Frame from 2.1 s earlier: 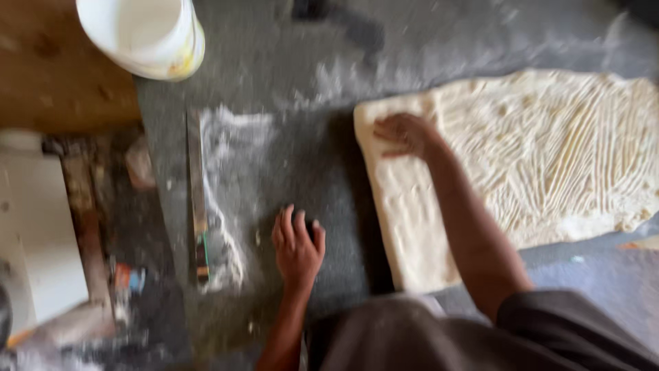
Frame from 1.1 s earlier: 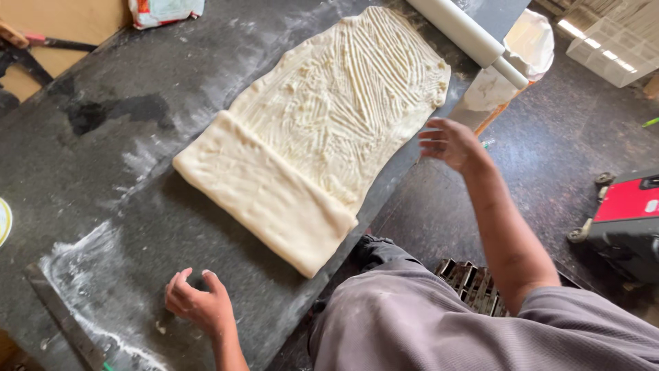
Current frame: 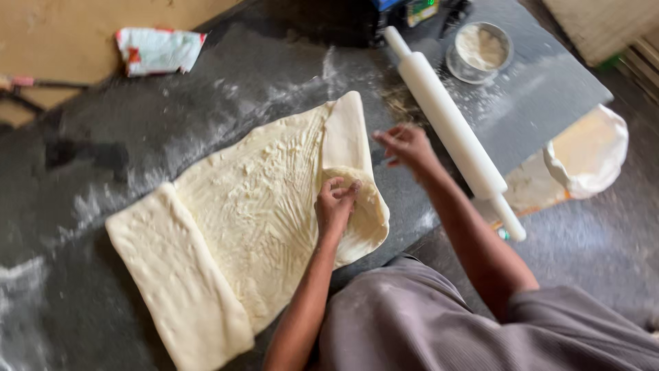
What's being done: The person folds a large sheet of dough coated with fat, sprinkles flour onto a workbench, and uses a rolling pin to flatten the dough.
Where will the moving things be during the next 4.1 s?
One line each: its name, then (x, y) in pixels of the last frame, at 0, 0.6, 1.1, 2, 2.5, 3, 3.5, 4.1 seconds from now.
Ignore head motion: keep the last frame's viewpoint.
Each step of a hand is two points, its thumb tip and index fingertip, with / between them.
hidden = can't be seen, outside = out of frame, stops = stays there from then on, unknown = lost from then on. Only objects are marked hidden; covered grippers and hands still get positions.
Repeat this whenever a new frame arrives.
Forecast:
sheet of dough: (257, 227) (262, 196) (271, 189) (284, 252) (271, 280) (277, 298) (275, 308) (280, 309)
left hand: (359, 183)/(342, 178) (337, 190)/(326, 192) (403, 164)/(405, 162) (389, 255)/(379, 251) (357, 266)/(352, 272) (355, 293)/(349, 292) (350, 309)/(330, 318) (357, 298)/(337, 292)
right hand: (379, 137)/(383, 141) (342, 102)/(340, 96) (322, 87)/(327, 87) (287, 104)/(293, 112) (280, 180)/(267, 170) (271, 152)/(272, 149) (286, 186)/(283, 174) (287, 176)/(273, 167)

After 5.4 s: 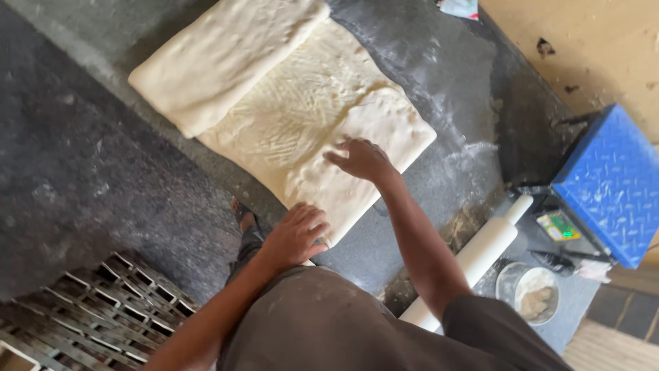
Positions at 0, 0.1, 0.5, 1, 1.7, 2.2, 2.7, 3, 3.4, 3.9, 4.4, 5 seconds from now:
sheet of dough: (288, 113) (294, 102) (314, 73) (320, 71) (276, 85) (283, 101) (283, 101) (283, 101) (294, 57) (301, 69) (288, 73) (326, 69)
left hand: (326, 249)/(327, 226) (327, 245)/(330, 223) (354, 228)/(363, 194) (386, 205)/(380, 177) (261, 137)/(226, 125) (299, 160)/(248, 132) (331, 166)/(303, 129) (333, 154)/(309, 112) (185, 44)/outside (193, 27)/(164, 3) outside (316, 135)/(316, 113)
right hand: (330, 151)/(342, 147) (346, 136)/(350, 129) (410, 77)/(408, 76) (443, 102)/(441, 113) (324, 46)/(330, 42) (345, 60)/(356, 21) (341, 87)/(347, 74) (336, 122)/(333, 115) (287, 53)/(293, 65) outside outside (410, 73)/(430, 57)

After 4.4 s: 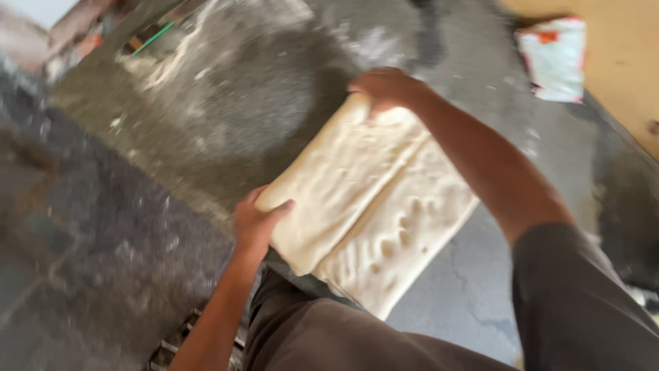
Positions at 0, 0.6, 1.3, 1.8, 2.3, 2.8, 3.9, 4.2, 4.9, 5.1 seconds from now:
sheet of dough: (371, 201) (425, 212) (420, 241) stops
left hand: (295, 208)/(276, 190) (431, 320)/(423, 285) (438, 289)/(444, 246) (485, 190)/(492, 163) (469, 207)/(488, 175) (445, 250)/(472, 222) (404, 297)/(417, 262) (385, 315)/(408, 279) (350, 306)/(379, 321) (355, 333)/(370, 279)
right hand: (370, 133)/(351, 97) (499, 202)/(520, 185) (453, 169)/(475, 149) (516, 182)/(530, 164) (480, 180)/(503, 170) (435, 225)/(468, 209) (386, 285)/(414, 260) (392, 309)/(420, 282) (360, 356)/(387, 309) outside/(461, 358)

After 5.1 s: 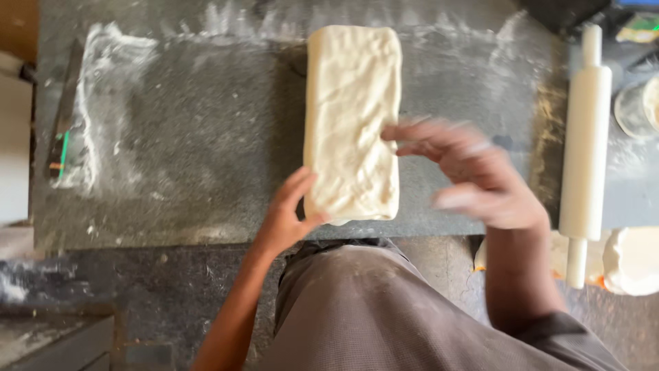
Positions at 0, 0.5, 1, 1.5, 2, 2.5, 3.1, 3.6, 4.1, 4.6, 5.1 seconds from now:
sheet of dough: (352, 124) (352, 124) (352, 124) (355, 137) (354, 130) (267, 72) outside (339, 6) stops
long knife with green handle: (67, 108) (67, 108) (67, 108) (67, 108) (67, 108) (67, 108) (67, 108) (67, 108) (67, 108) (67, 108) outside
white rolling pin: (585, 155) (585, 155) (585, 155) (585, 155) (585, 155) (585, 155) (631, 151) outside outside stops
left hand: (328, 216)/(315, 174) (287, 174)/(276, 158) (284, 138)/(266, 119) (333, 39)/(317, 46) (348, 48)/(334, 17) outside (488, 3)/outside (309, 102)/(295, 79) (253, 158)/(229, 136) (86, 226)/(59, 220) (43, 171)/(47, 162)
right hand: (405, 196)/(386, 170) (364, 119)/(355, 90) (344, 117)/(337, 101) (387, 18)/(383, 44) (369, 59)/(379, 32) outside (585, 177)/(636, 175) (612, 168)/(647, 158) (492, 109)/(447, 95) (313, 165)/(312, 152) (212, 200)/(222, 172)

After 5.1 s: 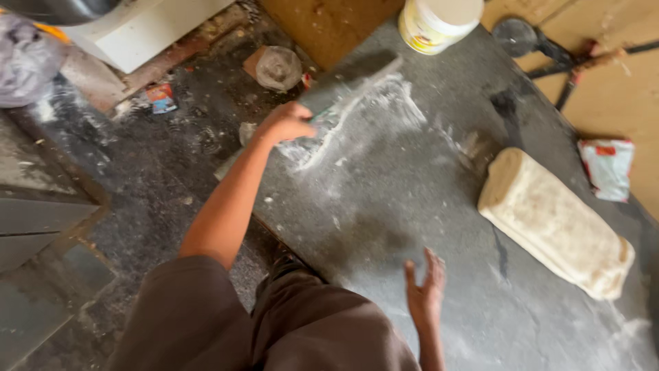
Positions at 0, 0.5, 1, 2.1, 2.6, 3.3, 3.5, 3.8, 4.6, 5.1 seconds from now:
long knife with green handle: (345, 85) (451, 83) hidden hidden hidden hidden hidden hidden hidden hidden
left hand: (314, 138)/(310, 129) (448, 43)/(439, 38) outside outside (404, 138)/(401, 143) (343, 136)/(332, 109) (293, 135)/(263, 114) (427, 285)/(450, 261) (544, 362)/(548, 332) (556, 363)/(558, 336)
right hand: (411, 267)/(430, 253) (421, 239)/(447, 227) (416, 218)/(439, 208) (414, 204)/(437, 195) (433, 234)/(454, 228) (474, 323)/(489, 328) (469, 292)/(482, 297) (445, 272)/(463, 263) outside outside

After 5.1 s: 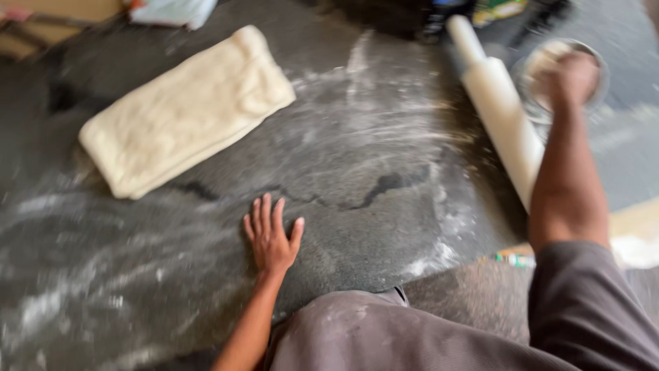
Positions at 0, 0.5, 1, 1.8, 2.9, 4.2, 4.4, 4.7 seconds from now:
sheet of dough: (187, 113) (187, 113) (187, 113) (187, 113) (203, 74) (111, 252) (155, 220) (194, 218)
left hand: (297, 219)/(276, 199) (284, 232)/(263, 210) (77, 343)/(59, 340) (69, 320)/(47, 325) (91, 75)/(93, 89) (37, 225)/outside (137, 216)/(113, 195) (156, 219)/(134, 199)

